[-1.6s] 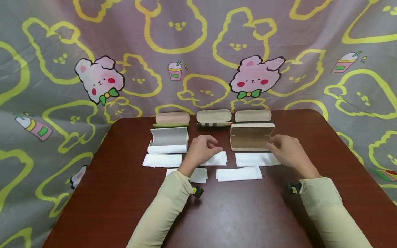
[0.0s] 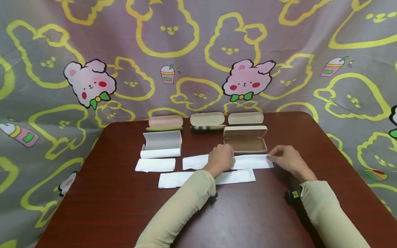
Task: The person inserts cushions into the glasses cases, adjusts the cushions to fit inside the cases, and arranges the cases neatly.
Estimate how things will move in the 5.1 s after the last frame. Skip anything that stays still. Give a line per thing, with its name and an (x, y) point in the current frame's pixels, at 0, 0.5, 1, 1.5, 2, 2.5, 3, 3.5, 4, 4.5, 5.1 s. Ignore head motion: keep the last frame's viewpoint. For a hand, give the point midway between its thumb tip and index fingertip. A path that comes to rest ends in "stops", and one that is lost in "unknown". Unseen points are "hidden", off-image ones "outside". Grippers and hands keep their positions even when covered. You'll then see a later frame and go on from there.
folded white cloth cushion: (252, 162) (251, 158) (246, 146) stops
left hand: (231, 159) (233, 153) (226, 142) (226, 138) (226, 139) (226, 139) (219, 135) (225, 133) (226, 133) (227, 135) (227, 138)
right hand: (269, 158) (270, 153) (264, 143) (264, 139) (264, 140) (265, 140) (271, 131) (265, 132) (263, 133) (263, 134) (265, 137)

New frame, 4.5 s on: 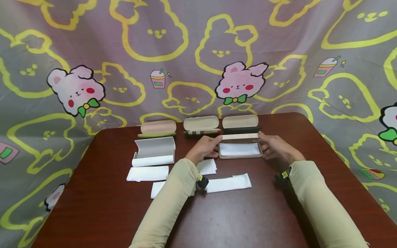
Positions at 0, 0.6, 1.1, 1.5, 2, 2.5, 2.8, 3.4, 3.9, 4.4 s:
folded white cloth cushion: (228, 183) (228, 183) (228, 183) (228, 183) (228, 183) (228, 183) (228, 182) (229, 183) (227, 175) (233, 155)
left hand: (221, 139) (222, 142) (222, 147) (223, 151) (221, 151) (211, 185) (211, 187) (210, 189) (213, 180) (216, 160)
right hand: (258, 138) (260, 140) (259, 145) (260, 147) (264, 151) (251, 178) (246, 182) (247, 180) (246, 170) (252, 153)

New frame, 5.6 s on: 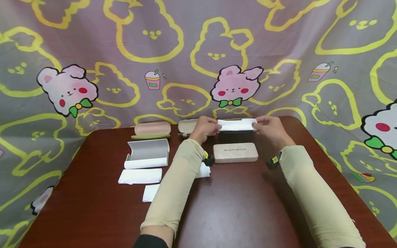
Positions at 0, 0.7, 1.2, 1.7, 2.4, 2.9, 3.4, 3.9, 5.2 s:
folded white cloth cushion: (237, 125) (238, 124) (238, 133) (238, 137) (238, 135) (238, 135) hidden hidden hidden
left hand: (221, 125) (223, 126) (220, 133) (219, 132) (222, 132) (223, 132) (224, 135) (225, 135) (192, 155)
right hand: (253, 123) (254, 122) (251, 129) (253, 132) (256, 129) (254, 130) (254, 137) (254, 137) (225, 146)

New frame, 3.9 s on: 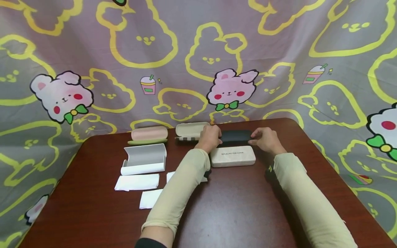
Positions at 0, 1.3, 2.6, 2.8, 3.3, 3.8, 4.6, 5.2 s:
folded white cloth cushion: (170, 177) (170, 177) (182, 177) (181, 175) (185, 159) (188, 135) (192, 130) (194, 138)
left hand: (222, 139) (188, 159) (171, 175) (171, 172) (177, 159) (178, 133) (182, 128) (181, 138)
right hand: (251, 140) (222, 149) (204, 170) (205, 168) (209, 150) (209, 129) (209, 125) (207, 133)

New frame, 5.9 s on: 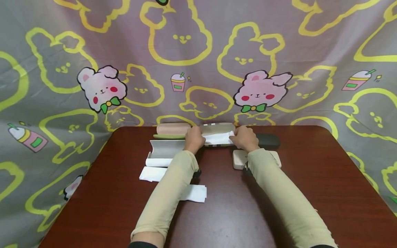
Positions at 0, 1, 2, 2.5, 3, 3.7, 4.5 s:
folded white cloth cushion: (194, 193) (194, 193) (194, 193) (194, 193) (194, 193) (194, 193) (181, 190)
left hand: (199, 138) (209, 143) (207, 138) (206, 141) (202, 145) (166, 184) (166, 192)
right hand: (234, 139) (227, 136) (229, 137) (232, 142) (229, 142) (202, 184) (203, 189)

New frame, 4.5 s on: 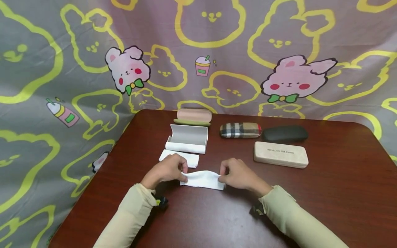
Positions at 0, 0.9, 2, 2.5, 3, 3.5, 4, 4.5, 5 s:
folded white cloth cushion: (203, 180) (192, 151) (186, 137) (186, 140) (186, 142) (187, 141) (187, 141) hidden hidden
left hand: (185, 178) (178, 148) (172, 135) (173, 134) (174, 138) (170, 134) (172, 136) (171, 144) (164, 148)
right hand: (222, 180) (210, 150) (199, 137) (199, 137) (199, 138) (203, 136) (201, 138) (200, 149) (199, 149)

